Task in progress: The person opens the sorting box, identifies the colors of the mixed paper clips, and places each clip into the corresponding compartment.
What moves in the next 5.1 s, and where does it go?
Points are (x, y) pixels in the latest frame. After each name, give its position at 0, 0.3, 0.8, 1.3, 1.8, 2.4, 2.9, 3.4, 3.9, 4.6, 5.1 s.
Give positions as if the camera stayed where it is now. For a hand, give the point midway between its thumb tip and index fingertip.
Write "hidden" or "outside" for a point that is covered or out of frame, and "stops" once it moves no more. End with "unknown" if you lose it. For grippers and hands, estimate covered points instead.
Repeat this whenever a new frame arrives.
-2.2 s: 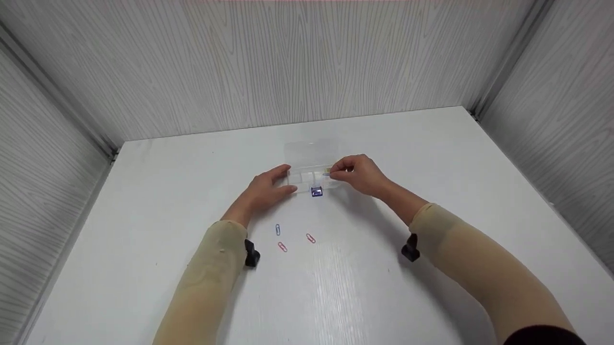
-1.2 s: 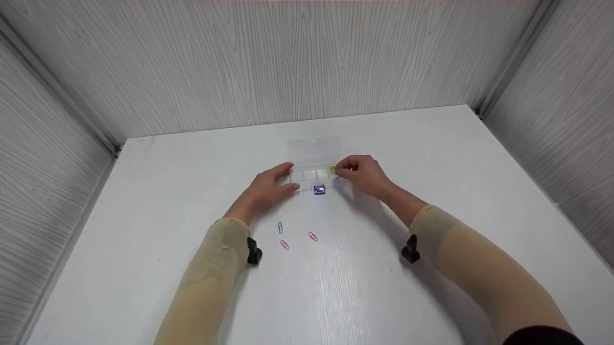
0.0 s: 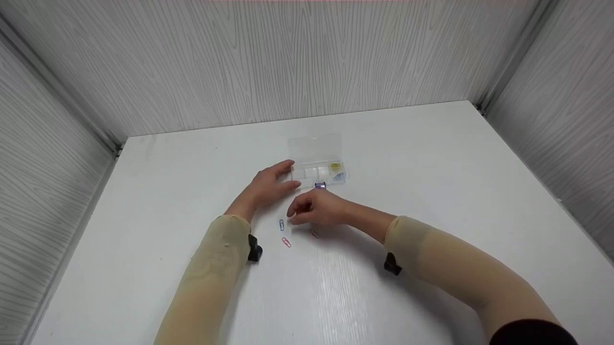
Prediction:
blue paper clip: (281, 225) (281, 225) (284, 229) (287, 236) (288, 236) (299, 217) (333, 169) (338, 173) stops
right hand: (287, 216) (283, 219) (281, 223) (287, 227) (289, 227) (301, 209) (332, 165) (339, 167) (340, 164) (320, 188) (312, 213)

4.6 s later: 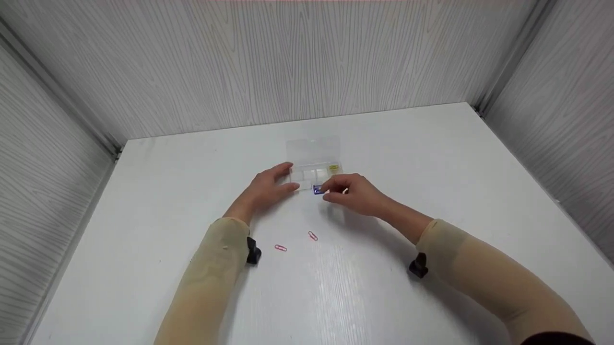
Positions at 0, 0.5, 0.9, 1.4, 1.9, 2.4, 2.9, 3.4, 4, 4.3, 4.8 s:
red paper clip: (313, 236) (313, 236) (313, 236) (313, 236) (312, 234) (313, 234) (312, 239) (311, 238) (310, 233) (311, 222) (322, 169)
right hand: (319, 191) (310, 215) (308, 225) (307, 228) (306, 230) (308, 230) (310, 232) (310, 231) (309, 226) (310, 217) (320, 165)

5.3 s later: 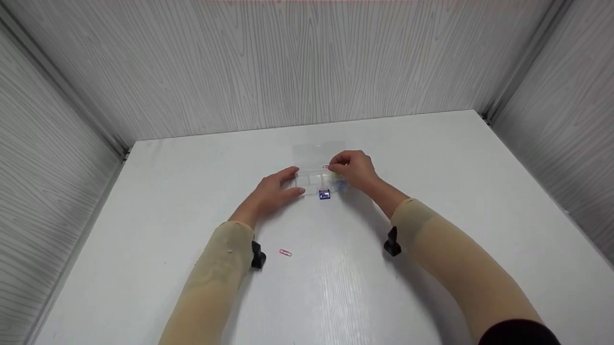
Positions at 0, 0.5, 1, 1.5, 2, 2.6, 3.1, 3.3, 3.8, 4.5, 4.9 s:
red paper clip: (285, 252) (285, 252) (285, 252) (285, 252) (285, 252) (285, 252) (287, 251) (289, 250) (296, 252) (323, 203) (334, 169)
right hand: (326, 162) (325, 165) (300, 208) (286, 239) (281, 246) (278, 246) (283, 248) (285, 246) (292, 244) (322, 198) (333, 165)

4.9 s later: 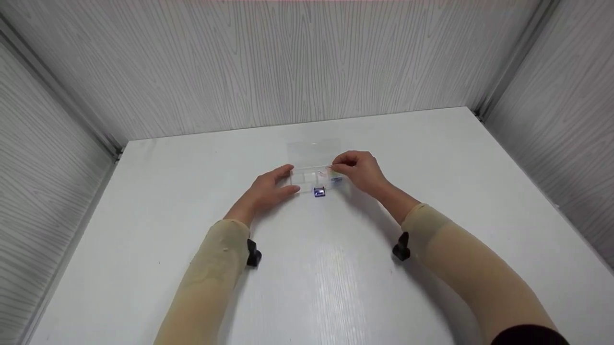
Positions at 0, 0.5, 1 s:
right hand: (328, 163) (322, 160) (342, 158)

